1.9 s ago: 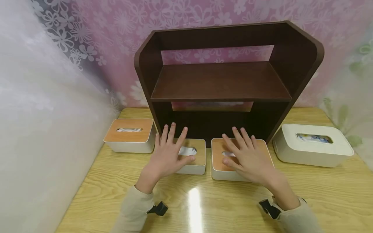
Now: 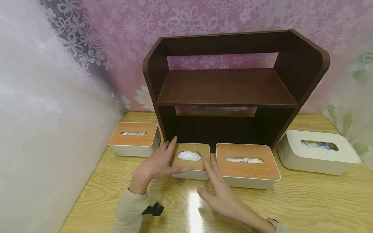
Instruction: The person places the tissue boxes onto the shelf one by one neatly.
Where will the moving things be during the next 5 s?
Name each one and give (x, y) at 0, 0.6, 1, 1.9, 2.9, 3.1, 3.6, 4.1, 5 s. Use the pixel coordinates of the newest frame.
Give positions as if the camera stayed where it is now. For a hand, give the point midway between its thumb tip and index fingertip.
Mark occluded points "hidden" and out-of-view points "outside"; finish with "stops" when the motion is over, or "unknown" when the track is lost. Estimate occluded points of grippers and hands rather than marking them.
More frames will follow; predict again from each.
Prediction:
small white tissue box with tan wooden lid: (191, 160) (191, 160) (189, 159) (189, 152) (189, 147) (189, 146) (189, 144) (189, 142) (189, 139)
left hand: (184, 152) (180, 155) (180, 154) (180, 149) (179, 144) (180, 143) stops
right hand: (204, 171) (210, 161) (207, 161) (203, 158) (206, 147) (209, 146) stops

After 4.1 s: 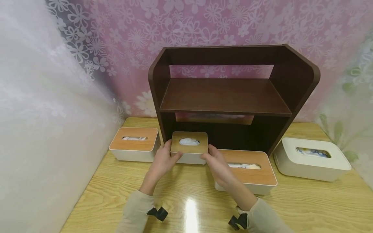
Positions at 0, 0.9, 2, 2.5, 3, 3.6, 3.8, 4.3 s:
small white tissue box with tan wooden lid: (189, 147) (190, 144) (190, 136) (190, 134) stops
right hand: (209, 150) (210, 150) (210, 142) (210, 140) (209, 138) (208, 137) (209, 137) (217, 138)

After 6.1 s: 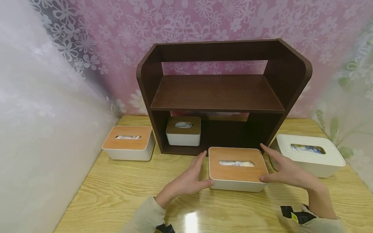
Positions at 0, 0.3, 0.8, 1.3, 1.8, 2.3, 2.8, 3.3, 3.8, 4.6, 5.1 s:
white tissue box with orange wooden lid: (237, 168) (237, 168) (237, 168) (237, 168) (236, 163) (234, 160) (233, 156) (233, 153) (232, 150) (232, 148) (233, 146)
left hand: (214, 164) (213, 165) (216, 165) (216, 165) (215, 162) (212, 159) (211, 156) (212, 154) stops
right hand: (262, 159) (266, 164) (265, 166) (263, 166) (261, 162) (258, 159) (256, 157) (257, 155) stops

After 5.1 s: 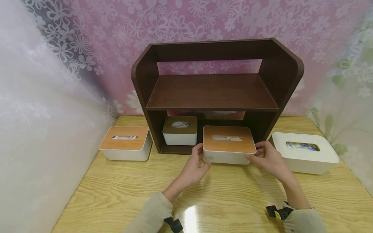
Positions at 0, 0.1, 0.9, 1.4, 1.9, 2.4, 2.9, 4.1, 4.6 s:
white tissue box with orange wooden lid: (228, 144) (228, 144) (228, 140) (227, 138) (226, 135) stops
left hand: (210, 151) (210, 151) (209, 149) (209, 149) (210, 148) (210, 147) (211, 147) (190, 154) (156, 154)
right hand: (254, 150) (254, 150) (255, 146) (255, 145) (253, 144) (253, 142) (252, 142) (242, 148) (199, 159)

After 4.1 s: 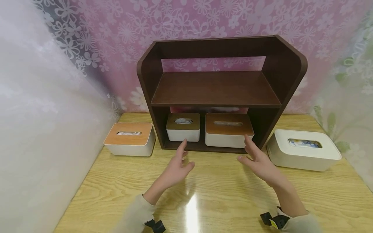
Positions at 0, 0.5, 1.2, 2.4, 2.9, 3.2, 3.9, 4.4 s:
white tissue box with orange wooden lid: (130, 138) (130, 138) (130, 138) (130, 139) (129, 140) (127, 142) (125, 145) (121, 143)
left hand: (194, 149) (160, 150) (110, 144) (115, 141) (117, 143) (115, 145) (113, 148) (110, 150)
right hand: (244, 145) (202, 155) (159, 160) (150, 149) (151, 150) (150, 150) stops

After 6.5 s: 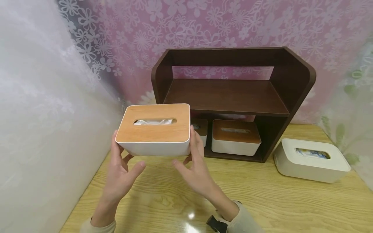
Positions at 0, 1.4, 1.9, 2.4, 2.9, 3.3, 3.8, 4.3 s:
white tissue box with orange wooden lid: (154, 129) (195, 119) (200, 114) (200, 108) (204, 104) (204, 103) (205, 98) (201, 92)
left hand: (138, 145) (172, 133) (176, 131) (175, 129) (177, 128) (179, 129) (183, 126) (180, 115)
right hand: (186, 143) (227, 134) (233, 133) (233, 135) (233, 132) (234, 132) (235, 126) (230, 115)

